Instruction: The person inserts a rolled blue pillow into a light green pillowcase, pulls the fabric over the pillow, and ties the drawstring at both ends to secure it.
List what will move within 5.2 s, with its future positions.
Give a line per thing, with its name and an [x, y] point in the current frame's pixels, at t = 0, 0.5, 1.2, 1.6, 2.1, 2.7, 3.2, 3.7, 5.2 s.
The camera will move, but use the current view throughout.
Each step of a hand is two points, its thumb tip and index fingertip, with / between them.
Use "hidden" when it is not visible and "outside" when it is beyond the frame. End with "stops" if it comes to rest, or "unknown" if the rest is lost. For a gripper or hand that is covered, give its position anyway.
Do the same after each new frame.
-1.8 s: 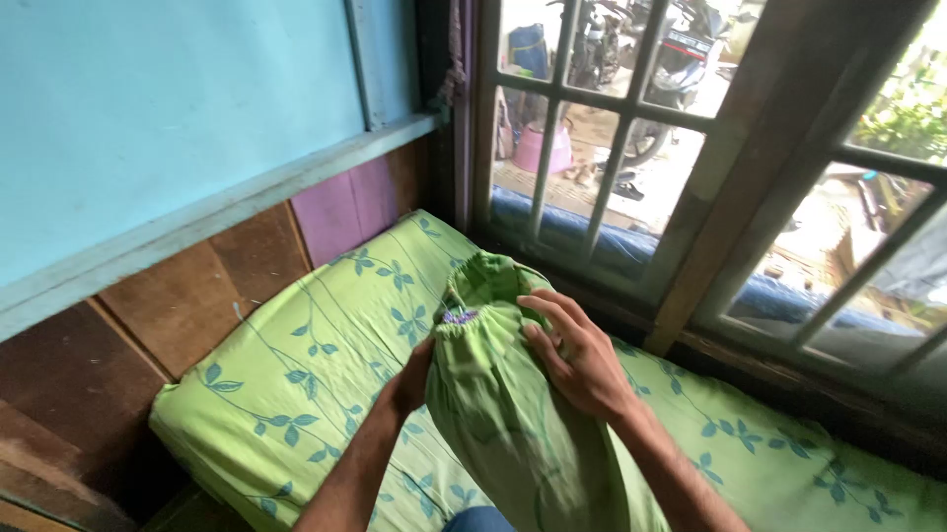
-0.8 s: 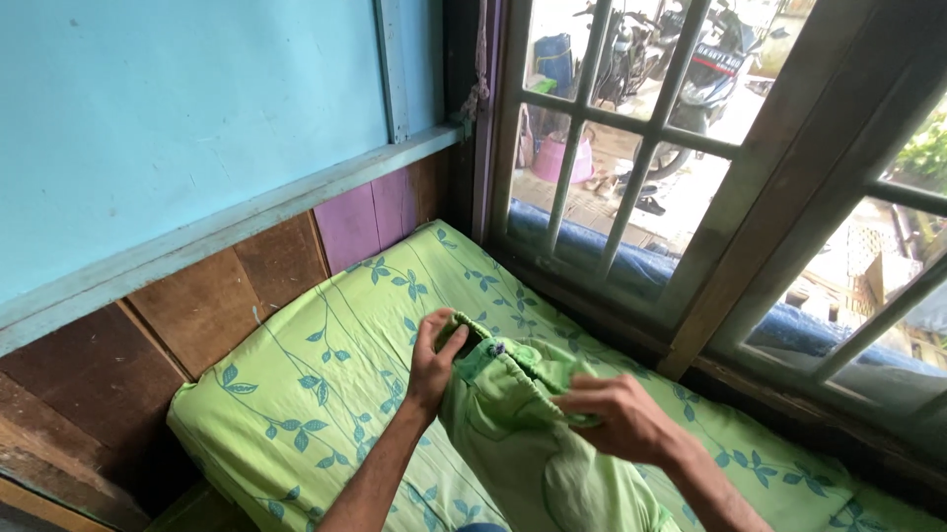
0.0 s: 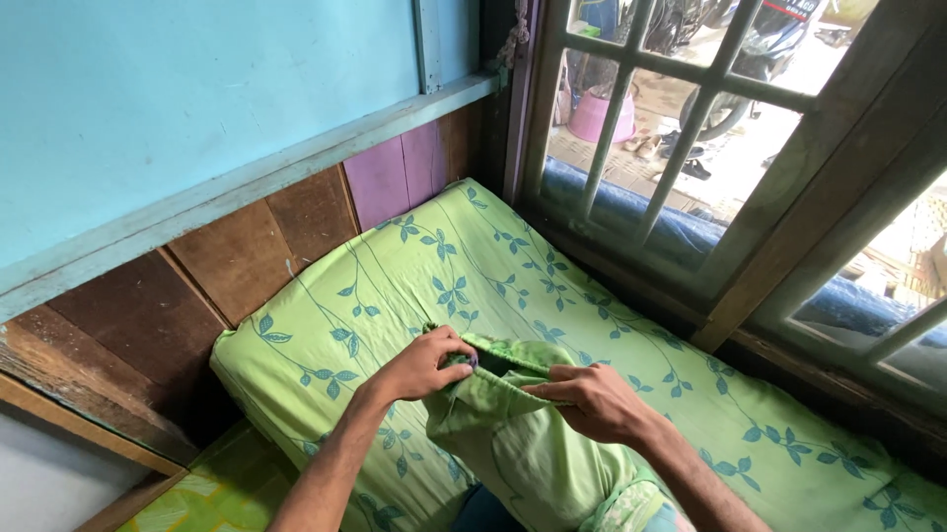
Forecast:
light green drawstring pillowcase: [536, 440] [547, 429] [507, 428] [510, 425] [515, 422] [514, 414] stops
blue patterned bolster pillow: [663, 519] [653, 509] [687, 461] stops
left hand: [469, 368]/[473, 359] [470, 318]/[472, 304] [494, 317]/[490, 299] [496, 328]/[497, 328] [476, 336]/[473, 333] [456, 354]/[455, 352] [460, 370]/[463, 371] [456, 367]/[458, 362] [438, 377]/[450, 368]
right hand: [549, 387]/[517, 390] [538, 391]/[519, 353] [490, 319]/[484, 341] [493, 311]/[486, 318] [508, 312]/[511, 315] [531, 323]/[537, 340] [468, 382]/[470, 368] [456, 377]/[462, 395] [447, 374]/[453, 384]

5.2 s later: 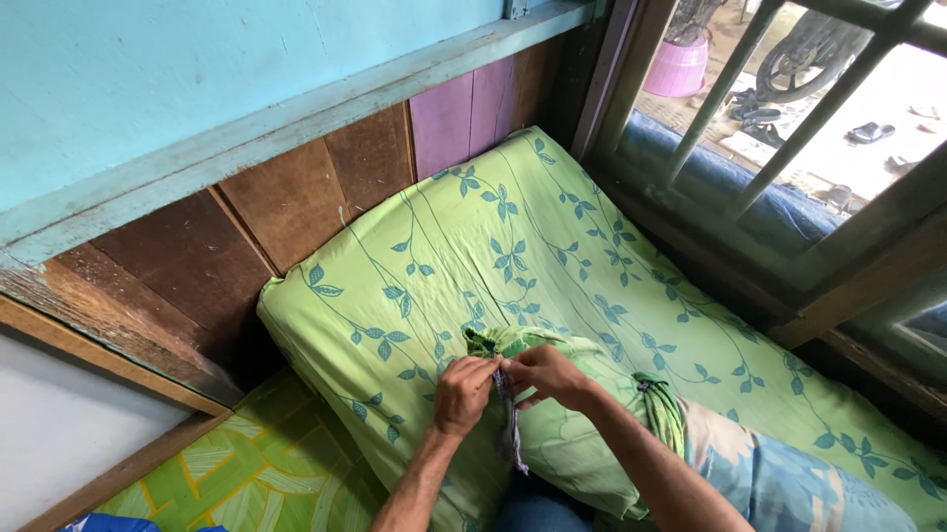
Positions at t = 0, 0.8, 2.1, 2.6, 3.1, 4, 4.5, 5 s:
left hand: [488, 366]/[503, 359] [448, 330]/[463, 347] [518, 367]/[516, 357] [517, 363]/[515, 373] [465, 350]/[466, 360] [498, 343]/[504, 334] [486, 368]/[473, 359] [489, 364]/[485, 379]
right hand: [501, 366]/[504, 375] [537, 344]/[539, 352] [526, 364]/[523, 359] [521, 352]/[520, 350] [528, 334]/[525, 338] [526, 352]/[541, 365] [528, 362]/[533, 370] [490, 370]/[482, 341]

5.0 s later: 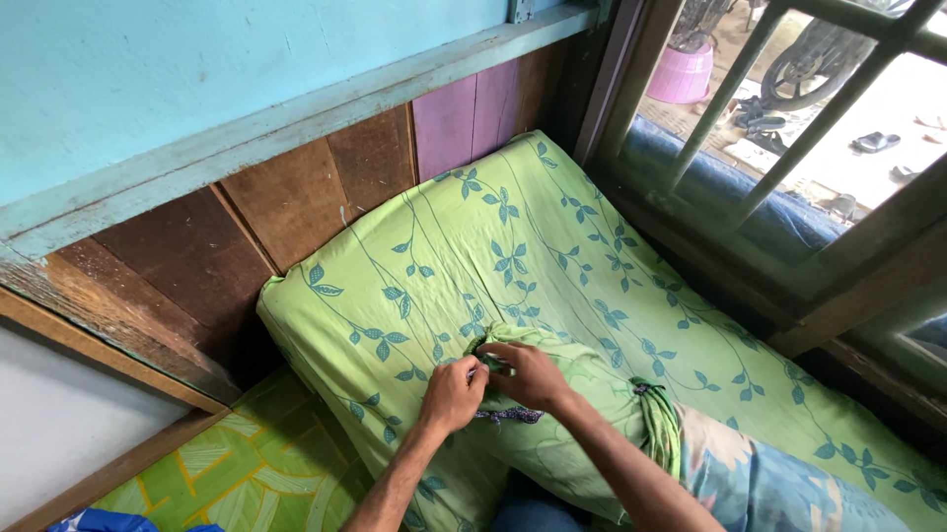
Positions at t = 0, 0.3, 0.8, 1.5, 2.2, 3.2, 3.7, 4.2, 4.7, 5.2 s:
left hand: [486, 368]/[482, 384] [491, 373]/[481, 397] [521, 358]/[523, 352] [499, 354]/[501, 345] [494, 366]/[510, 346] [507, 369]/[513, 360] [498, 376]/[502, 355] [496, 375]/[495, 381] [482, 366]/[480, 381] [493, 324]/[489, 327]
right hand: [487, 375]/[480, 345] [487, 366]/[482, 360] [527, 354]/[522, 357] [504, 380]/[511, 395] [498, 406]/[503, 415] [505, 367]/[504, 391] [499, 384]/[509, 406] [492, 396]/[500, 407] [503, 333]/[498, 351] [489, 365]/[484, 366]

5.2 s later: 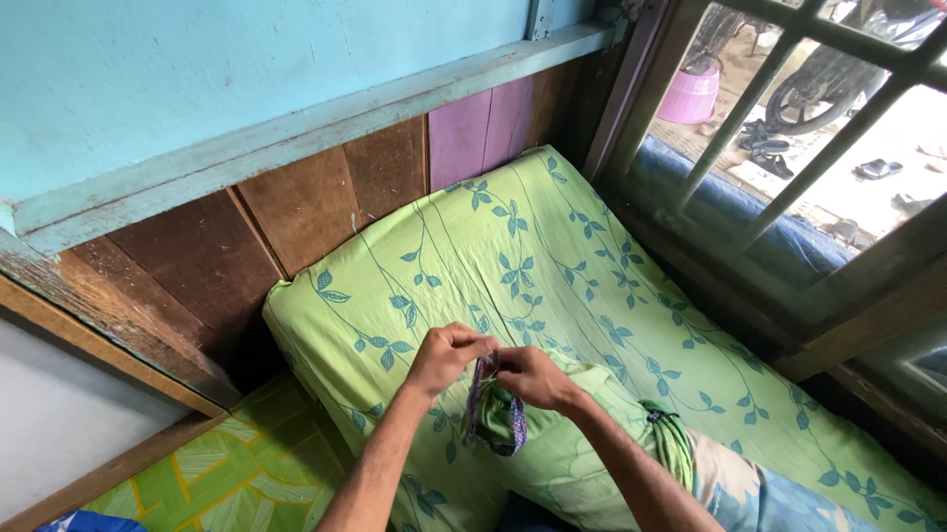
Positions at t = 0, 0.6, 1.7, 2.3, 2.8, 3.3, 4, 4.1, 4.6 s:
light green drawstring pillowcase: [584, 446] [585, 445] [580, 443] [574, 435] [567, 437] [567, 431] [564, 432] [562, 433] [560, 426]
left hand: [499, 339]/[494, 342] [511, 382]/[500, 360] [482, 370]/[486, 370] [477, 366]/[482, 368] [430, 388]/[438, 396] [439, 370]/[444, 370] [443, 380]/[447, 372] [438, 378]/[443, 372] [463, 399]/[459, 397]
right hand: [493, 380]/[488, 381] [505, 359]/[498, 346] [508, 375]/[489, 374] [502, 372]/[488, 370] [530, 347]/[535, 349] [519, 333]/[523, 323] [524, 330]/[523, 321] [531, 329]/[531, 320] [556, 353]/[562, 357]

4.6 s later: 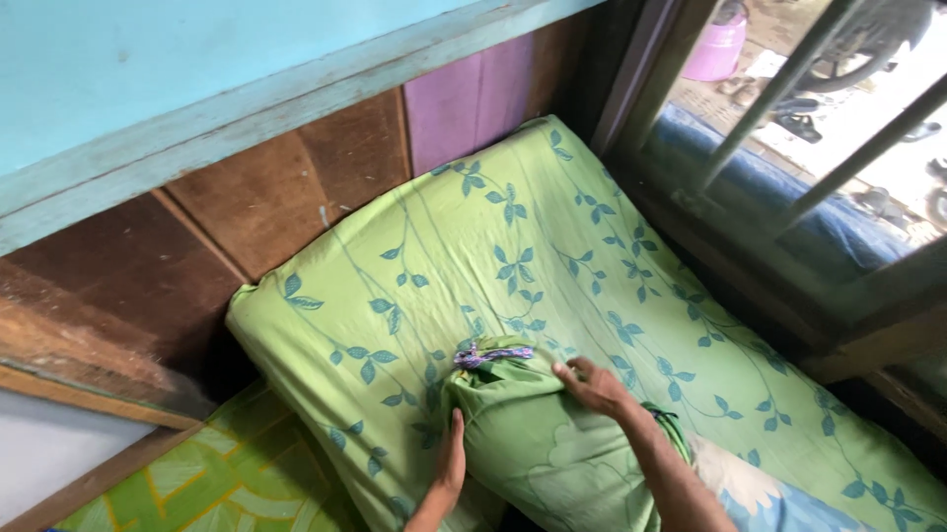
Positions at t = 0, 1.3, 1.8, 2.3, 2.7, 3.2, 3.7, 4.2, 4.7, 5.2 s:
light green drawstring pillowcase: [559, 440] [721, 328] [686, 321] [759, 358] [788, 404] [898, 408] [810, 376] [728, 394] [628, 380] [605, 388]
blue patterned bolster pillow: [740, 492] [706, 479] [621, 427] hidden hidden hidden hidden hidden hidden hidden
left hand: [452, 410]/[450, 402] [827, 13]/[707, 31] [669, 181]/[646, 173] [781, 268]/[767, 267] [864, 359]/[839, 354] outside outside [792, 262]/[752, 270] [677, 319]/[618, 319] [648, 331]/[614, 321]
right hand: [557, 362]/[563, 362] outside/[881, 240] [857, 276]/[808, 307] [852, 369]/[826, 353] [864, 428]/[826, 402] [895, 467]/[856, 428] [873, 383]/[836, 349] [866, 305]/[844, 268] [726, 274]/[708, 271] [694, 286]/[681, 292]

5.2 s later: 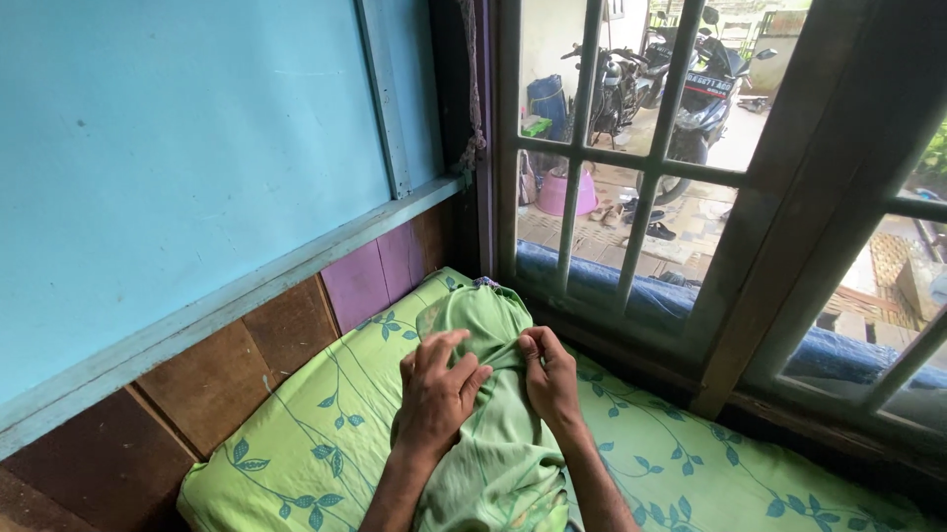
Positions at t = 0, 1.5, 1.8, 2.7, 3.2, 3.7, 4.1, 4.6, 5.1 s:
light green drawstring pillowcase: [488, 417] [459, 417] [449, 419] [443, 432] [463, 423] [484, 423] [507, 427] [520, 415] [539, 402]
blue patterned bolster pillow: hidden [544, 526] [526, 528] [528, 529] [556, 530] outside [597, 528] outside [638, 529]
left hand: [489, 367]/[474, 369] [458, 392]/[431, 377] [456, 372]/[456, 364] [450, 398]/[439, 405] [395, 391]/[401, 371] [452, 358]/[457, 363] [493, 372]/[496, 373] [461, 365]/[472, 347] [484, 328]/[493, 341]
right hand: [523, 338]/[521, 345] [503, 356]/[504, 370] [489, 354]/[486, 364] [497, 369]/[490, 379] [540, 359]/[529, 374] [530, 369]/[528, 339] [518, 378]/[518, 358] [574, 346]/[575, 373] [573, 335]/[585, 336]

